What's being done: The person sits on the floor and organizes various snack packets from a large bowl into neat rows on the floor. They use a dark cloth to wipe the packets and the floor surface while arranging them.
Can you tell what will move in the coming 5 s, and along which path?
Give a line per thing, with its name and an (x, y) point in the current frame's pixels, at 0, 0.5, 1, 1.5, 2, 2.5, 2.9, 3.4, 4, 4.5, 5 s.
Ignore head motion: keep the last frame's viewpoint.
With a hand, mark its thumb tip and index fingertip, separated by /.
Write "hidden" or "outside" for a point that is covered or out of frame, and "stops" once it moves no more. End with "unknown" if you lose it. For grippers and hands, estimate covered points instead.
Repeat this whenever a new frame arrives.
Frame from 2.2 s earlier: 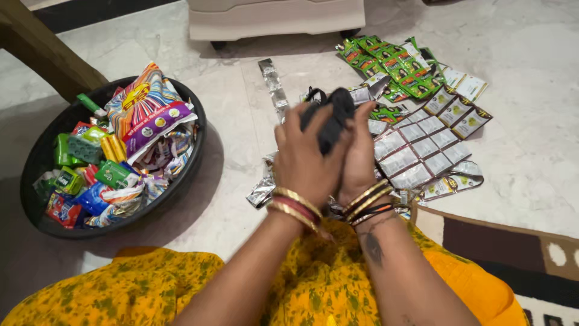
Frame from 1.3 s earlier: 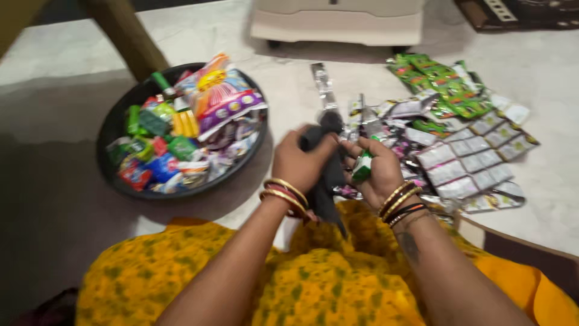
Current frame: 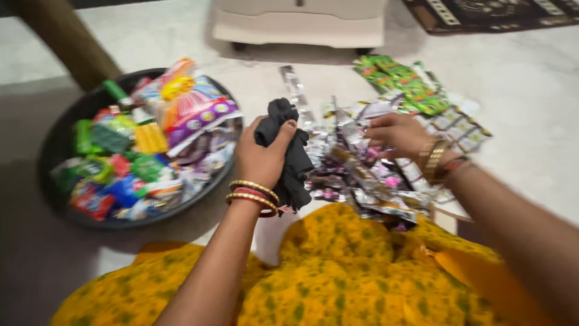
dark cloth: (288, 152) (354, 163) (330, 146) (306, 138) (341, 136) (376, 153) (347, 147) (321, 113) (335, 95) (319, 88) (314, 105)
wide silver sachet sheet: (448, 136) (443, 142) (412, 128) (372, 111) (392, 117) (413, 110) (429, 117) (412, 118) (390, 134) (417, 138) (417, 138)
tangled black and silver sachet strips: (357, 163) (377, 157) (353, 143) (336, 143) (323, 133) (323, 133) (327, 128) (307, 118) (306, 103) (296, 109) (290, 117)
left hand: (292, 123)/(282, 124) (362, 150)/(343, 140) (333, 129)/(316, 121) (312, 120)/(293, 112) (349, 134)/(336, 121) (393, 183)/(394, 150) (351, 159)/(369, 148) (321, 128)/(319, 109) (333, 103)/(331, 83) (320, 111)/(323, 88) (315, 128)/(321, 101)
right hand: (371, 133)/(372, 128) (413, 165)/(421, 160) (368, 154)/(424, 141) (395, 136)/(397, 133) (377, 137)/(370, 110) (429, 123)/(411, 100) (457, 126)/(450, 107) (404, 125)/(398, 107) (372, 139)/(378, 121) (359, 100)/(357, 87) (359, 122)/(364, 123)

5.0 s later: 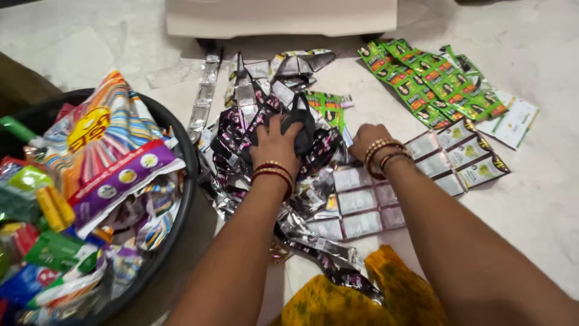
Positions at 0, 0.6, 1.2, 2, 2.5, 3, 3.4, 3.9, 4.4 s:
dark cloth: (291, 131) (291, 132) (371, 154) (445, 180) (437, 207) (355, 196) (464, 195) (496, 225) (482, 220)
blue Rin soap packet: hidden hidden (402, 153) (421, 218) (411, 156) (396, 181) (420, 172) (460, 157) (469, 159)
tangled black and silver sachet strips: (258, 154) (254, 160) (266, 207) stops
left hand: (294, 162)/(300, 126) (293, 172)/(296, 131) (388, 182)/(365, 143) (454, 208)/(435, 165) (442, 239)/(428, 192) (350, 145)/(338, 167) (485, 195)/(449, 158) (500, 244)/(484, 194) (490, 234)/(466, 188)
right hand: (354, 141)/(361, 141) (335, 149)/(349, 151) (419, 129)/(389, 135) (470, 168)/(410, 151) (486, 163)/(403, 153) (411, 161)/(385, 157) (495, 177)/(421, 154) (539, 171)/(452, 146) (538, 174)/(443, 150)

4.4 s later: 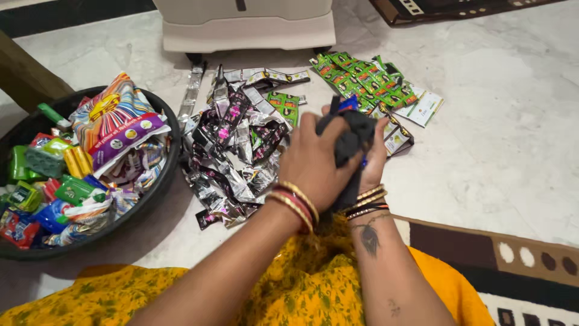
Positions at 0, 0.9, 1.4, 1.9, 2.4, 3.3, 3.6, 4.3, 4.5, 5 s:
dark cloth: (351, 145) (310, 131) (295, 153) (301, 125) (295, 174) (282, 154) (273, 115) (272, 155) (267, 156) (267, 147)
blue Rin soap packet: (351, 113) (327, 153) (332, 146) (317, 168) (331, 139) (284, 121) (297, 149) (289, 141) (293, 143) (294, 145)
left hand: (355, 153)/(340, 126) (326, 114)/(293, 107) (306, 127)/(295, 120) (312, 107)/(295, 102) (301, 142)/(295, 139) (291, 139)/(256, 125) (284, 141)/(268, 105) (265, 113)/(265, 121) (266, 120)/(268, 123) (269, 108)/(247, 122)
right hand: (390, 118)/(336, 109) (355, 120)/(302, 119) (344, 115)/(326, 121) (330, 119)/(312, 139) (344, 121)/(340, 128) (303, 133)/(291, 135) (304, 133)/(294, 140) (297, 142)/(290, 143) (302, 143)/(296, 138) (300, 140)/(291, 142)

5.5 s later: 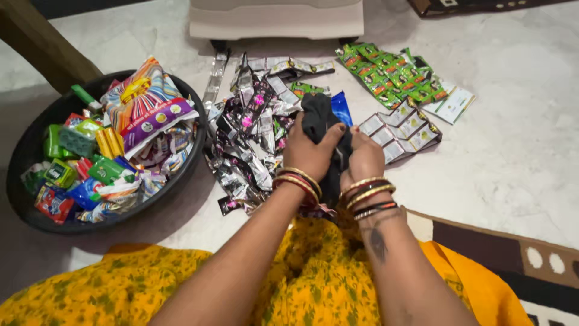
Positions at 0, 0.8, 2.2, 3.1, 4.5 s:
dark cloth: (326, 136) (318, 132) (322, 149) (328, 129) (258, 174)
blue Rin soap packet: (341, 113) (350, 120) (340, 118) (353, 131) (246, 155)
left hand: (342, 128)/(307, 115) (337, 125)/(299, 106) (339, 119)/(327, 122) (337, 124)/(316, 117) (231, 160)/(228, 135)
right hand: (356, 133)/(346, 129) (335, 127)/(334, 128) (357, 111)/(343, 127) (337, 124)/(346, 119) (262, 147)/(258, 142)

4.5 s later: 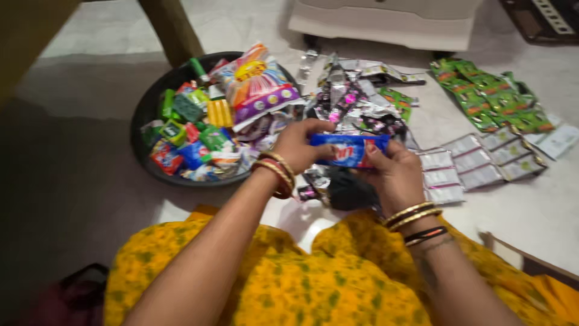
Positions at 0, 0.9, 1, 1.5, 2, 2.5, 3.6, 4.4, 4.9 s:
dark cloth: (348, 188) (348, 188) (348, 188) (348, 188) (372, 177) (388, 129) (417, 156) (478, 160) (459, 160)
blue Rin soap packet: (349, 150) (207, 115) (210, 113) (207, 120) (207, 120) (207, 120) (207, 120) hidden hidden
wide silver sachet sheet: (470, 165) (470, 165) (470, 165) (470, 165) (453, 175) (448, 152) (451, 170) (446, 172) (450, 167)
left hand: (331, 151)/(330, 128) (216, 135)/(194, 107) (217, 135)/(197, 107) (334, 143)/(329, 117) (386, 201)/(403, 165) (382, 127)/(375, 100) (426, 178)/(434, 147) (432, 166)/(434, 145) (415, 160)/(418, 140)
right hand: (370, 145)/(363, 140) (254, 144)/(241, 98) (256, 148)/(245, 102) (387, 174)/(399, 148) (430, 191)/(458, 180) (460, 137)/(470, 127) (446, 202)/(464, 165) (432, 172)/(447, 144) (426, 172)/(433, 150)

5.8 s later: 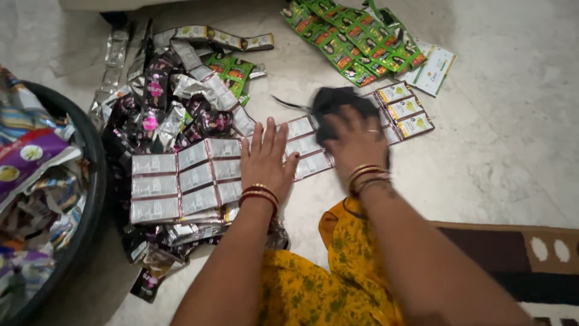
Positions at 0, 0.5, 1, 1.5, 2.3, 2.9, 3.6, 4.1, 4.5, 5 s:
dark cloth: (346, 118) (318, 135) (316, 144) (320, 146) (321, 145) (350, 120) (383, 112) (381, 108) (284, 121) (330, 140)
wide silver sachet sheet: (285, 154) (279, 156) (278, 166) (278, 166) (278, 166) (278, 156) (263, 156) (262, 154) (261, 160) (265, 159)
left hand: (295, 155)/(284, 124) (285, 158)/(279, 129) (262, 127)/(256, 136) (284, 92)/(282, 118) (308, 108)/(307, 105) (307, 157)/(306, 125) (290, 164)/(286, 127) (289, 165)/(283, 129) (290, 167)/(278, 141) (274, 122)/(262, 112)
right hand: (329, 146)/(331, 117) (301, 157)/(293, 128) (306, 115)/(318, 104) (339, 102)/(342, 118) (327, 149)/(324, 120) (337, 138)/(360, 102) (369, 125)/(378, 99) (378, 113)/(389, 93) (290, 148)/(289, 123) (316, 97)/(331, 92)

